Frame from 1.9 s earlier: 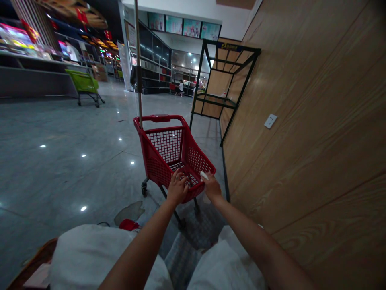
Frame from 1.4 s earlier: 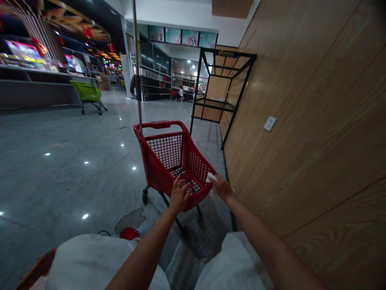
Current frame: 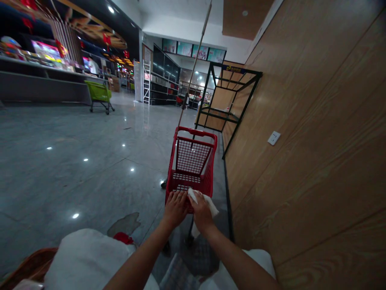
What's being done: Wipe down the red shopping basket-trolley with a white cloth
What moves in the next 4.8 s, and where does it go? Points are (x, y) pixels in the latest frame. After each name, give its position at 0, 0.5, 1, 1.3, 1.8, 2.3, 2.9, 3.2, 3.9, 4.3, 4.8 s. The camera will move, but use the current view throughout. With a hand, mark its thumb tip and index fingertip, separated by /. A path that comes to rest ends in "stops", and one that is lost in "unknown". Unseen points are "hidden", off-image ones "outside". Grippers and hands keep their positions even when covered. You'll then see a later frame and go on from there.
white cloth: (198, 201) (204, 198) (210, 193) (193, 197) (193, 205) (194, 225) (196, 202) (190, 197) (191, 201) (203, 209) (211, 210)
left hand: (187, 206)/(188, 193) (186, 208)/(188, 193) (183, 206)/(185, 192) (184, 206)/(186, 195) (184, 212)/(188, 194) (188, 211)/(189, 199) (188, 210)/(188, 200) (184, 210)/(187, 200) (181, 211)/(186, 201) (188, 214)/(187, 205) (186, 213)/(186, 204)
right hand: (197, 206)/(188, 194) (201, 207)/(193, 193) (212, 205)/(203, 191) (191, 205)/(184, 193) (191, 198)/(192, 189) (191, 190)/(193, 195) (193, 208)/(192, 198) (189, 208)/(183, 197) (190, 210)/(185, 202) (200, 209)/(197, 203) (211, 212)/(206, 206)

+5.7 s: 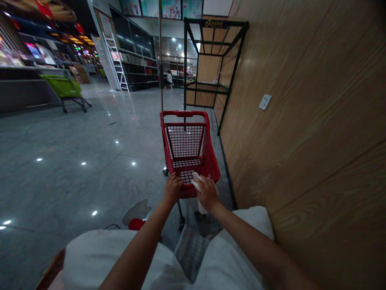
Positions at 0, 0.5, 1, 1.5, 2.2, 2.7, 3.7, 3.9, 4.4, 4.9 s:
red shopping basket-trolley: (189, 155) (189, 155) (189, 155) (189, 155) (190, 155) (188, 155) (189, 144) stops
white cloth: (197, 182) (210, 178) (201, 182) (189, 181) (191, 180) (207, 176) (190, 167) (201, 163) (191, 164) (201, 160)
left hand: (185, 186)/(184, 188) (187, 187)/(184, 187) (185, 188)/(183, 189) (187, 187)/(186, 186) (190, 185)/(191, 184) (187, 187)/(185, 186) (189, 170)/(189, 169) (187, 169)/(186, 169) (187, 168)/(186, 167) (182, 167)/(184, 165)
right hand: (196, 187)/(193, 180) (212, 183)/(208, 176) (204, 187)/(198, 181) (191, 188)/(185, 181) (194, 188)/(189, 179) (208, 178)/(205, 174) (190, 168)/(187, 164) (200, 163)/(197, 157) (194, 167)/(189, 162) (201, 162)/(199, 160)

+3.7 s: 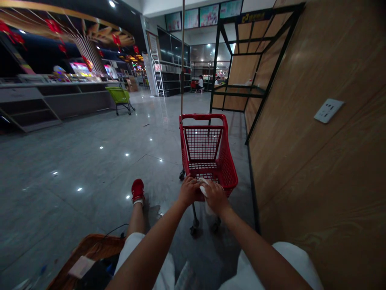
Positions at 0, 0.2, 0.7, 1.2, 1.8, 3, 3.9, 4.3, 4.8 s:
red shopping basket-trolley: (206, 159) (207, 158) (207, 156) (205, 156) (197, 162) (195, 162) (204, 164) (206, 161) (209, 163)
white cloth: (203, 188) (217, 185) (205, 184) (218, 181) (205, 186) (197, 180) (231, 162) (208, 172) (211, 172)
left hand: (201, 191)/(202, 189) (200, 189)/(198, 189) (200, 187)/(199, 186) (194, 185)/(197, 182) (191, 203)/(192, 196) (195, 187)/(193, 187) (185, 185)/(185, 188) (202, 179)/(200, 177) (202, 184)/(199, 177)
right hand: (203, 190)/(200, 183) (217, 186)/(213, 177) (208, 188)/(202, 181) (218, 183)/(215, 180) (213, 191)/(203, 188) (199, 186)/(196, 178) (233, 165)/(227, 161) (205, 176)/(200, 170) (207, 170)/(207, 164)

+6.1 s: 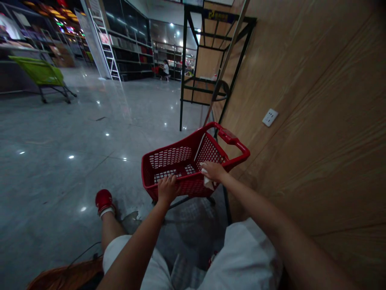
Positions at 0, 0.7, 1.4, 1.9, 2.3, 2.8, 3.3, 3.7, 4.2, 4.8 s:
white cloth: (207, 177) (208, 179) (211, 174) (192, 189) (196, 175) (220, 173) (179, 186) (233, 171) (223, 169) (220, 154)
left hand: (179, 185)/(176, 178) (177, 187)/(174, 180) (178, 185)/(175, 178) (175, 187)/(173, 181) (182, 186)/(179, 179) (179, 188)/(176, 181) (177, 189)/(175, 183) (174, 192)/(171, 187) (159, 174)/(161, 165) (208, 174)/(206, 163)
right hand: (201, 172)/(199, 167) (202, 176)/(201, 167) (210, 172)/(207, 164) (192, 181)/(187, 175) (197, 179)/(192, 171) (221, 172)/(213, 166) (180, 188)/(174, 180) (236, 172)/(227, 164) (223, 172)/(216, 165) (221, 164)/(212, 157)

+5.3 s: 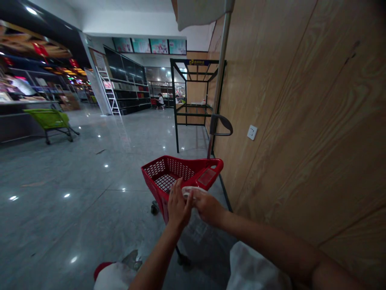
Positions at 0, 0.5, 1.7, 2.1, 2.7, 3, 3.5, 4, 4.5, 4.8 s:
red shopping basket-trolley: (180, 182) (178, 182) (180, 182) (181, 180) (174, 183) (168, 184) (163, 182) (163, 181) (168, 188) (170, 192)
white cloth: (192, 193) (196, 217) (217, 166) (217, 166) (202, 182) (195, 189) (181, 187) (177, 192) (176, 194) (183, 210)
left hand: (190, 193)/(182, 178) (177, 198)/(176, 183) (203, 197)/(198, 200) (195, 199)/(187, 200) (179, 184)/(176, 175) (188, 186)/(185, 178) (185, 197)/(182, 198) (171, 198)/(171, 202) (168, 196)/(173, 188) (177, 199)/(174, 189)
right hand: (195, 200)/(183, 192) (193, 205)/(182, 199) (219, 173)/(209, 168) (221, 170)/(212, 166) unknown

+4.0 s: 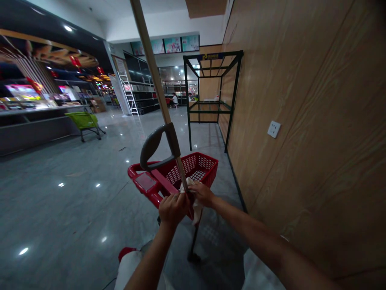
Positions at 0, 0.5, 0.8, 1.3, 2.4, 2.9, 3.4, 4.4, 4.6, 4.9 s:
red shopping basket-trolley: (177, 180) (182, 186) (184, 190) (185, 194) (185, 192) (188, 192) stops
white cloth: (191, 191) (189, 193) (197, 209) (189, 211) (192, 210) (188, 208) (204, 207) (221, 205) (200, 207) (188, 208)
left hand: (185, 196)/(185, 200) (182, 195)/(186, 187) (190, 197)/(187, 188) (182, 201)/(178, 205) (177, 195)/(175, 201) (180, 194)/(178, 201) (180, 194)/(178, 201) (183, 196)/(179, 202) stops
right hand: (192, 192)/(184, 190) (189, 193)/(182, 189) (193, 194)/(186, 189) (187, 213)/(184, 202) (189, 211)/(190, 201) (186, 209)/(186, 199) (201, 209)/(201, 198) (219, 205)/(218, 196) (199, 207)/(195, 197) (188, 205)/(185, 198)

